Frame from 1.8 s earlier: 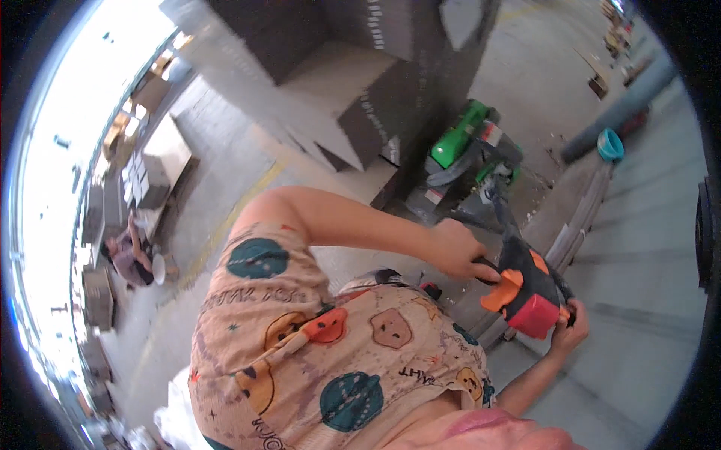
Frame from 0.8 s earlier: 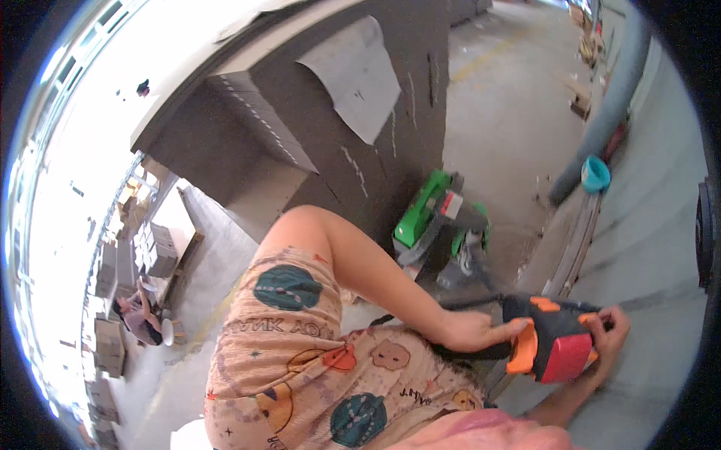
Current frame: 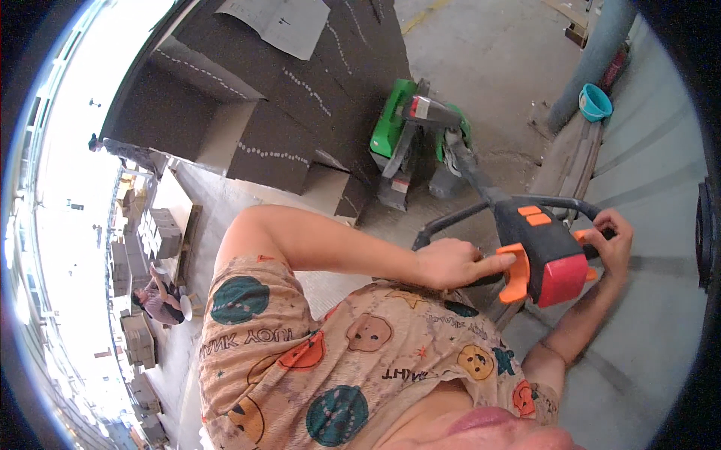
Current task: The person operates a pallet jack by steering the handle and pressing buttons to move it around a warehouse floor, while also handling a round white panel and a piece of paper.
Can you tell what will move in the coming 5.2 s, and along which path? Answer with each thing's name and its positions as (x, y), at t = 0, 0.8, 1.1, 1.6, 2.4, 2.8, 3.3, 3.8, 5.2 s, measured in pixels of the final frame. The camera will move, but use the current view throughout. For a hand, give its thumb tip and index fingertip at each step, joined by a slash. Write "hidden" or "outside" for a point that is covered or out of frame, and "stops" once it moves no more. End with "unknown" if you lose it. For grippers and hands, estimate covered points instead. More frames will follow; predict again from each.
green pallet jack: (439, 141) (386, 184) (420, 172) (429, 159) (406, 190) (409, 197) (438, 184) (434, 188) (443, 175)
pallet of dark cardboard sheets with paper label: (270, 90) (274, 161) (350, 154) (363, 138) (321, 148) (318, 156) (382, 138) (401, 172) (414, 165)
left hand: (506, 262)/(465, 277) (418, 273)/(404, 269) (405, 238)/(395, 238) (338, 238)/(342, 240) (298, 279)/(308, 274) (309, 282)/(314, 277) (298, 204)/(289, 203) (362, 255)/(363, 256) (438, 229)/(449, 237)
right hand: (584, 229)/(598, 227) (477, 253)/(499, 234) (463, 216)/(481, 203) (445, 203)/(448, 187) (415, 258)/(396, 257) (413, 268)/(389, 258) (439, 158)/(419, 151) (488, 197)/(465, 192) (504, 147)/(489, 150)

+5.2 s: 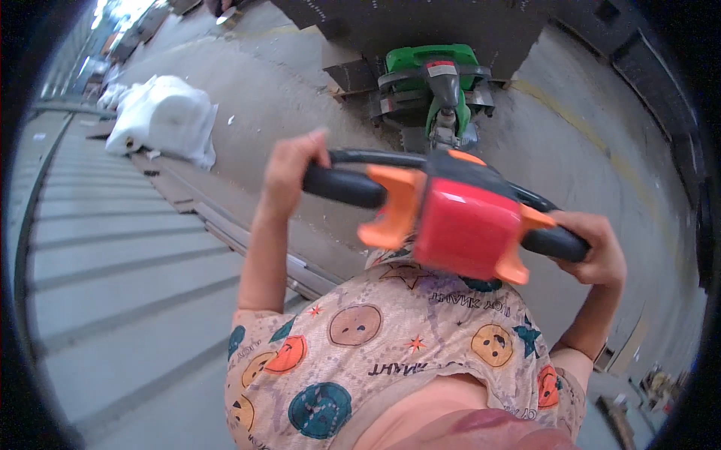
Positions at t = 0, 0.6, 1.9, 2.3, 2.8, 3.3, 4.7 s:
green pallet jack: (443, 103) (434, 108) (501, 100) (487, 94) (416, 88) (344, 135) (519, 75)
pallet of dark cardboard sheets with paper label: (422, 25) (443, 8) outside outside outside outside (597, 2)
left hand: (310, 135)/(317, 165) (434, 238)/(393, 239) (562, 244)/(536, 248) (563, 243)/(539, 241) (439, 212)/(417, 216) (336, 262)/(326, 255) (484, 242)/(461, 244)
right hand: (561, 261)/(548, 222) (551, 273)/(563, 243) (624, 174)/(627, 156) (617, 165)/(618, 149) (519, 181)/(538, 154) (420, 256)/(450, 228) (563, 224)/(573, 220)

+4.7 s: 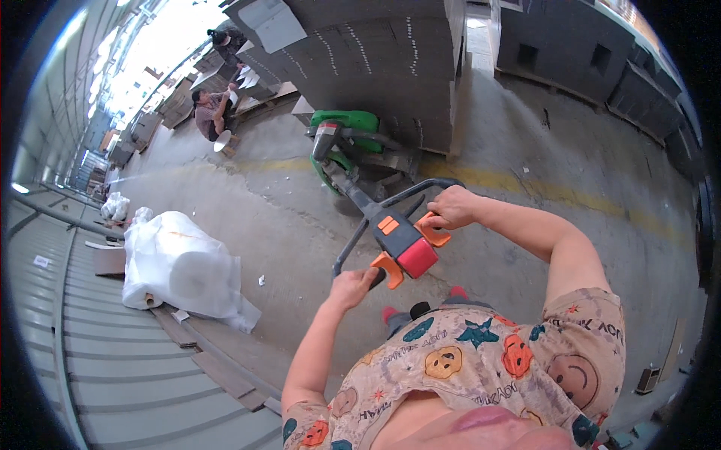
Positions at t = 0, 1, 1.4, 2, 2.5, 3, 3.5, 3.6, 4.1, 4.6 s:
green pallet jack: (341, 157) (383, 103) (278, 96) (219, 112) (224, 101) (243, 101) (249, 100) (251, 101) (253, 106) (258, 99)
pallet of dark cardboard sheets with paper label: (360, 62) (420, 27) (293, 47) (225, 74) (227, 74) (244, 71) (250, 65) (251, 64) (254, 64) (253, 57)
left hand: (375, 269)/(372, 280) (326, 214)/(309, 215) (228, 162)/(227, 165) (205, 148)/(204, 153) (203, 121)/(202, 128) (217, 112)/(217, 114) (223, 103)/(223, 111) (224, 102)/(223, 109) (228, 96)/(228, 105) (236, 99)/(239, 106)
right hand: (425, 223)/(440, 215) (382, 215)/(411, 199) (257, 168)/(279, 163) (219, 147)/(234, 154) (206, 146)/(218, 147) (208, 146)/(224, 152) (208, 137)/(218, 151) (207, 136)/(215, 150) (208, 133)/(216, 146) (225, 135)/(238, 140)

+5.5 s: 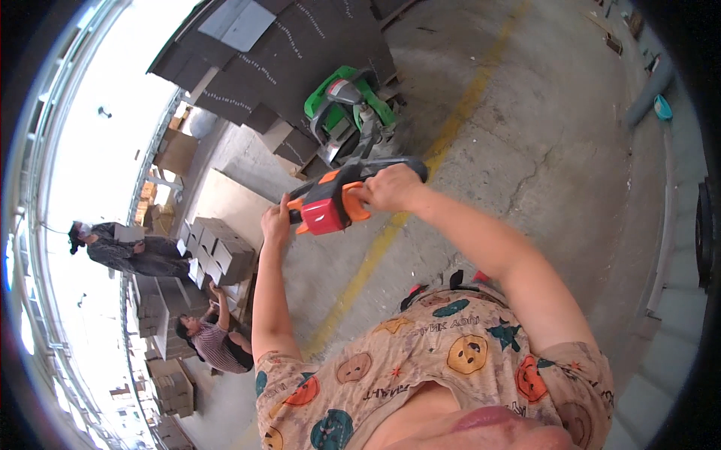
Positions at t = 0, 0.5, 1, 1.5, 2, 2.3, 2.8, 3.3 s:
green pallet jack: (351, 116) (377, 127) (389, 115) (413, 117) (411, 117) (429, 104) (437, 99) (428, 101)
pallet of dark cardboard sheets with paper label: (276, 62) (312, 68) (326, 52) (357, 39) (352, 37) (371, 26) (379, 18) (372, 20)
left hand: (287, 195)/(288, 211) (301, 216)/(297, 225) (312, 235)/(311, 231) (328, 262)/(336, 283) (368, 278)/(390, 275) (430, 259)/(430, 272) (475, 230)/(466, 246) (451, 250)/(443, 266)
right hand: (353, 193)/(379, 193) (366, 219)/(384, 208) (394, 213)/(411, 217) (451, 220)/(453, 215) (477, 249)/(467, 245) (516, 177)/(508, 175) (511, 173)/(509, 171) (511, 180)/(510, 181)

